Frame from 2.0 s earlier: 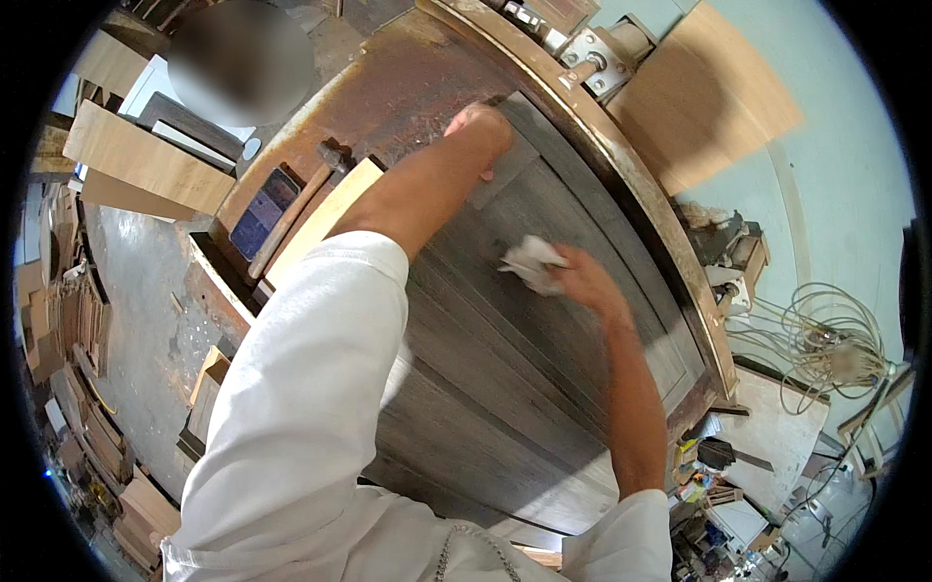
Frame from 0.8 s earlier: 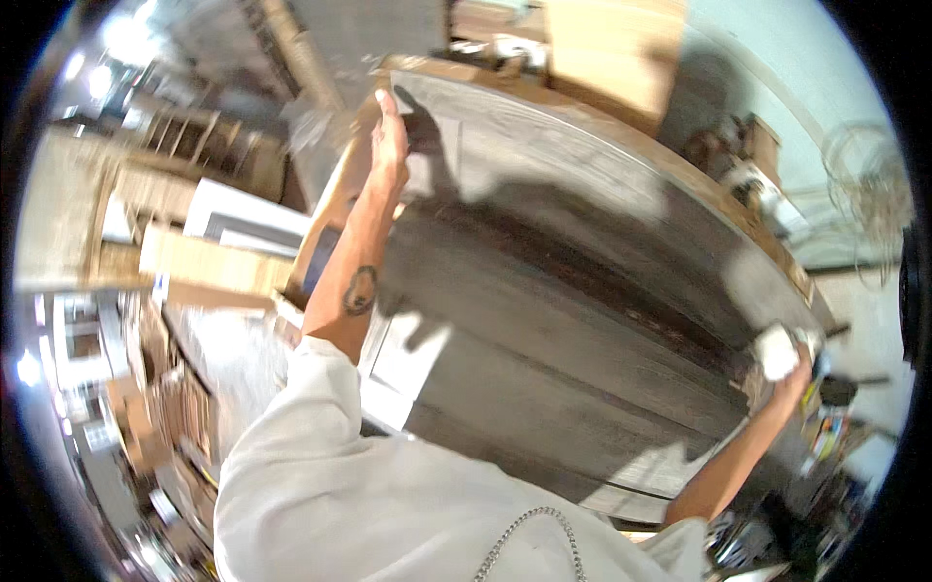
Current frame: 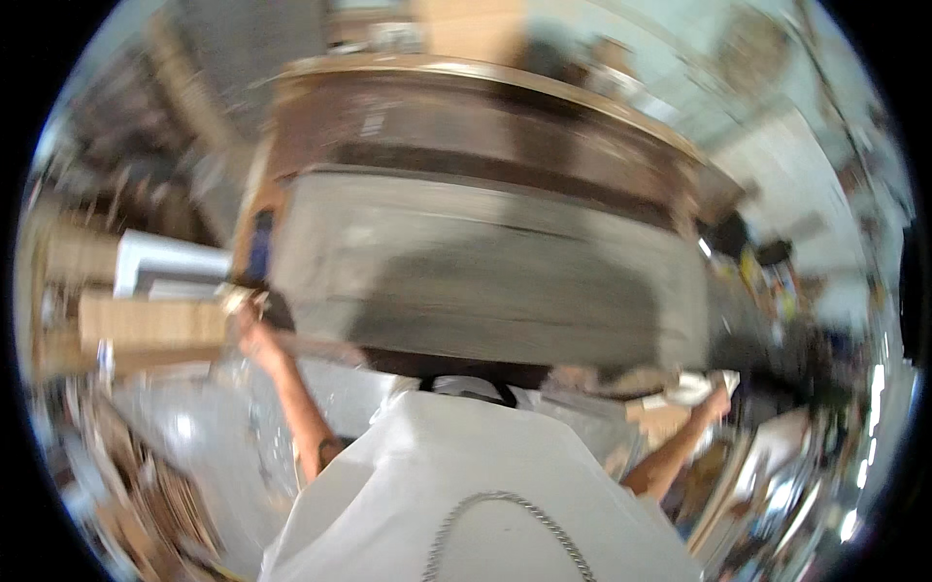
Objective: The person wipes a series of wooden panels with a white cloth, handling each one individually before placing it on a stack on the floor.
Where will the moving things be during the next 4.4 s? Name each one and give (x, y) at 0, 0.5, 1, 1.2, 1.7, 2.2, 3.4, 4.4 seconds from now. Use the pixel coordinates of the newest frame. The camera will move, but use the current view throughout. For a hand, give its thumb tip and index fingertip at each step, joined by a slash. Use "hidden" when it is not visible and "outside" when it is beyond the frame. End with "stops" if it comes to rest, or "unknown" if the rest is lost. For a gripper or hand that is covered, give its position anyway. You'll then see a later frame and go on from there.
white cloth: (695, 387) (655, 354) (701, 362) (691, 320) (693, 238) (693, 238) hidden hidden
stack of grey wooden panels: (488, 269) (488, 269) (499, 270) (497, 270) (476, 284) (479, 299) (477, 219) (483, 239)
left hand: (249, 313)/(252, 301) (255, 304)/(261, 298) (273, 270)/(265, 278) (268, 245)/(262, 247) (279, 236)/(279, 227) (289, 284)/(270, 295) (255, 207)/(263, 195) (191, 229)/(235, 203)
right hand: (722, 377)/(716, 376) (681, 348)/(686, 347) (736, 351)/(733, 351) (714, 310)/(715, 312) (690, 272)/(673, 274) (691, 273)/(672, 277) (738, 268)/(728, 267) (748, 294)/(741, 288)

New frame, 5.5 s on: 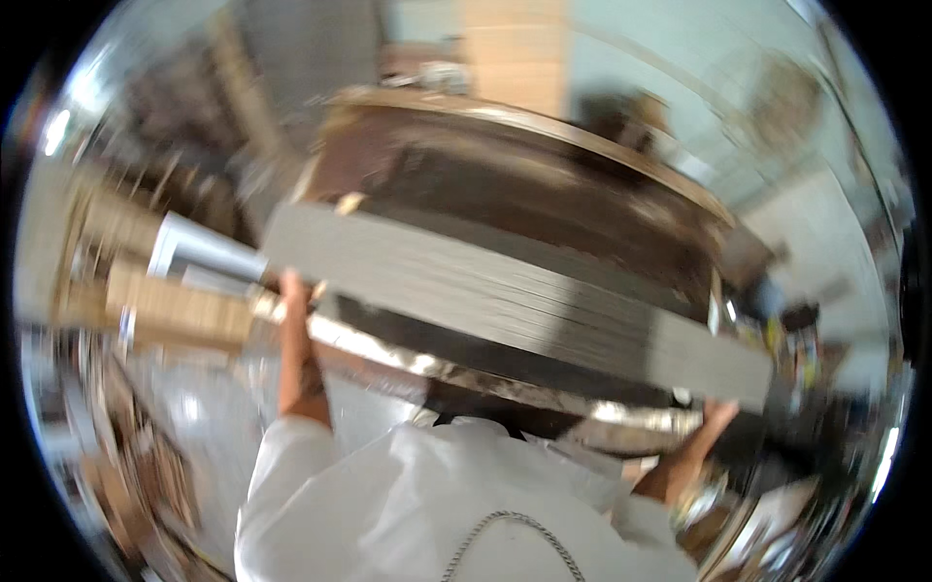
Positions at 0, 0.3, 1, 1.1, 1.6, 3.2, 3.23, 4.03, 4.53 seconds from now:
stack of grey wooden panels: (517, 303) (514, 290) (449, 326) (438, 362) (396, 455) (380, 498) (380, 498) (381, 486) (379, 526)
left hand: (292, 254)/(302, 246) (300, 245)/(313, 233) (254, 404)/(273, 386) (263, 453)/(280, 438) outside/(373, 573) (477, 562)/(478, 544) (474, 561)/(478, 542) unknown
right hand: (719, 364)/(723, 357) (669, 339)/(668, 335) (530, 249)/(526, 248) (503, 248)/(501, 248) (306, 304)/(318, 300) (273, 498)/(282, 483) (274, 497)/(283, 483) (281, 503)/(287, 491) (262, 477)/(262, 470)

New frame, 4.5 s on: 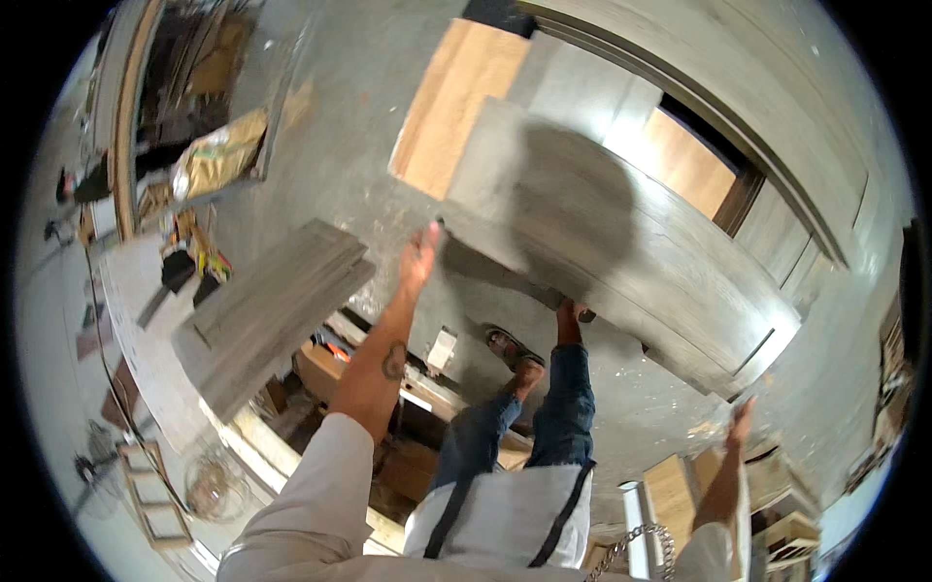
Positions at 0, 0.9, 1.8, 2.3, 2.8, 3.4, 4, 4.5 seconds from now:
stack of grey wooden panels: (388, 558) (388, 558) (330, 516) (329, 529) (319, 567) (327, 557) stops
left hand: (434, 226)/(420, 229) (355, 569)/(360, 554) (408, 572)/(432, 570) outside/(425, 579) outside outside outside outside
right hand: (748, 406)/(750, 395) (421, 343)/(434, 342) (226, 452)/(224, 434) (227, 455)/(222, 431) (180, 467)/(190, 450) (190, 447)/(196, 440) (190, 475)/(200, 469) (193, 464)/(200, 459)

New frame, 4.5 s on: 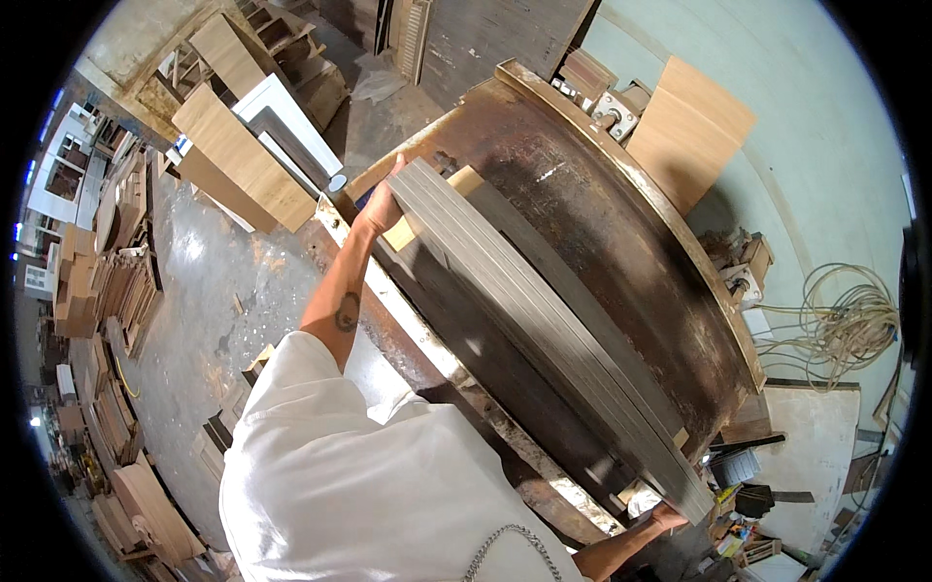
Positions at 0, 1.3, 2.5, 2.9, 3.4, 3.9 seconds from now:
stack of grey wooden panels: (550, 327) (338, 489) (264, 479) (276, 463) stops
left hand: (400, 157)/(429, 169) (265, 532)/(274, 515) outside/(381, 569) (370, 553)/(389, 539) (364, 543)/(381, 527) (354, 541)/(371, 528)
right hand: (699, 495)/(701, 479) (623, 288)/(613, 271) (203, 360)/(220, 353) (217, 377)/(230, 370) (216, 384)/(226, 368) (212, 398)/(226, 391)

